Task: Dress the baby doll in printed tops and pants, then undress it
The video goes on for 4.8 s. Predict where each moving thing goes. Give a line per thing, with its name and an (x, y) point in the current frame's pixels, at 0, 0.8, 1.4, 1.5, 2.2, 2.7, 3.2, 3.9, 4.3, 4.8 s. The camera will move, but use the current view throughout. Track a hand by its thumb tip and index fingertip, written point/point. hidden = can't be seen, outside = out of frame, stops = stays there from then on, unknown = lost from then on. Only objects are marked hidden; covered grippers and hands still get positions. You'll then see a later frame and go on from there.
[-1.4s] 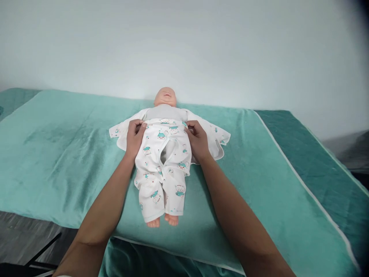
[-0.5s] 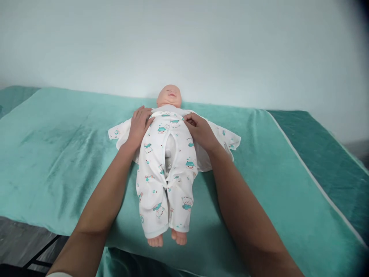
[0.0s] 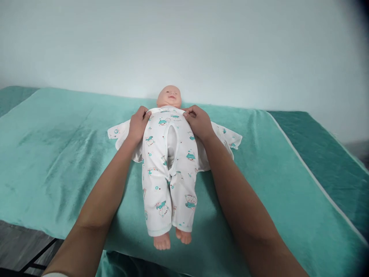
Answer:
white printed baby pants: (170, 165) (171, 161) (169, 160) (170, 160) (169, 161) (168, 166) (171, 170) (174, 173) (170, 173) (170, 176)
left hand: (151, 112)/(148, 117) (154, 120)/(159, 111) (147, 166)/(155, 158) (147, 168)/(155, 161) (142, 168)/(142, 173) (138, 190)/(142, 191) (178, 223)/(178, 218) (183, 233)/(184, 226) (186, 228)/(186, 226) (179, 232)/(179, 237)
right hand: (184, 114)/(185, 116) (184, 116)/(175, 114) (181, 155)/(182, 137) (179, 165)/(178, 146) (185, 184)/(180, 184) (184, 214)/(191, 213) (191, 225)/(187, 228) (197, 240)/(195, 242) (205, 232)/(201, 232) (192, 230)/(191, 227)

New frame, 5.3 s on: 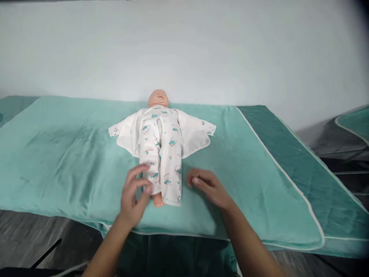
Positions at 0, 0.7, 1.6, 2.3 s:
left hand: (149, 185)/(154, 185) (149, 111)/(149, 111) unknown
right hand: (191, 180)/(191, 189) (171, 112)/(174, 116) (174, 115)/(168, 110) (173, 127)/(171, 127)

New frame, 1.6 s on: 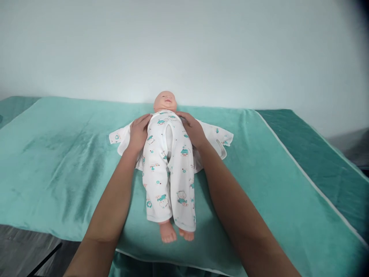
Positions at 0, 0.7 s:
right hand: (182, 121)/(176, 115) (182, 136)/(179, 135)

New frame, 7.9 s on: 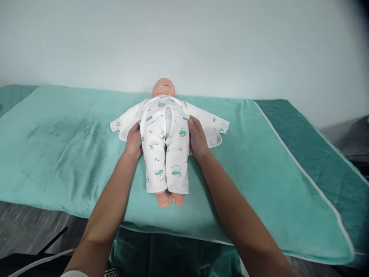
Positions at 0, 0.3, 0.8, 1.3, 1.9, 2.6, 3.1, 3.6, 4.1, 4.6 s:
white printed baby pants: (166, 144) (165, 145) (163, 145) (163, 151) (166, 150) (169, 152) (168, 155) (167, 152) stops
left hand: (149, 127)/(149, 122) (144, 165)/(143, 154) (148, 188)/(151, 187) (147, 206)/(151, 205) (165, 208)/(174, 198) (186, 202)/(185, 200) (181, 217)/(185, 221) (143, 155)/(146, 146) (157, 148)/(159, 138) (151, 149)/(149, 150)
right hand: (189, 120)/(184, 117) (180, 170)/(184, 151) (158, 186)/(161, 182) (168, 202)/(164, 206) (184, 191)/(182, 184) (196, 204)/(194, 206) (199, 213)/(198, 213) (194, 164)/(188, 152) (180, 149)/(176, 146) (180, 155)/(175, 154)

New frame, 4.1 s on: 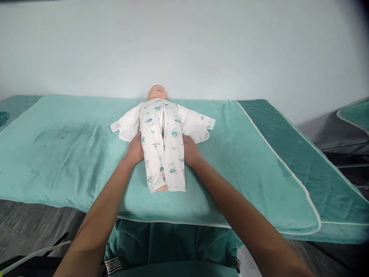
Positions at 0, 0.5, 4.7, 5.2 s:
white printed baby pants: (163, 145) (162, 148) (166, 168) (166, 168)
left hand: (154, 145)/(155, 136) (148, 146)/(147, 148) (161, 140)/(158, 146) (161, 139)/(162, 149)
right hand: (174, 146)/(170, 143) (174, 151)/(170, 150) (170, 102)/(169, 106) (148, 107)/(151, 108)

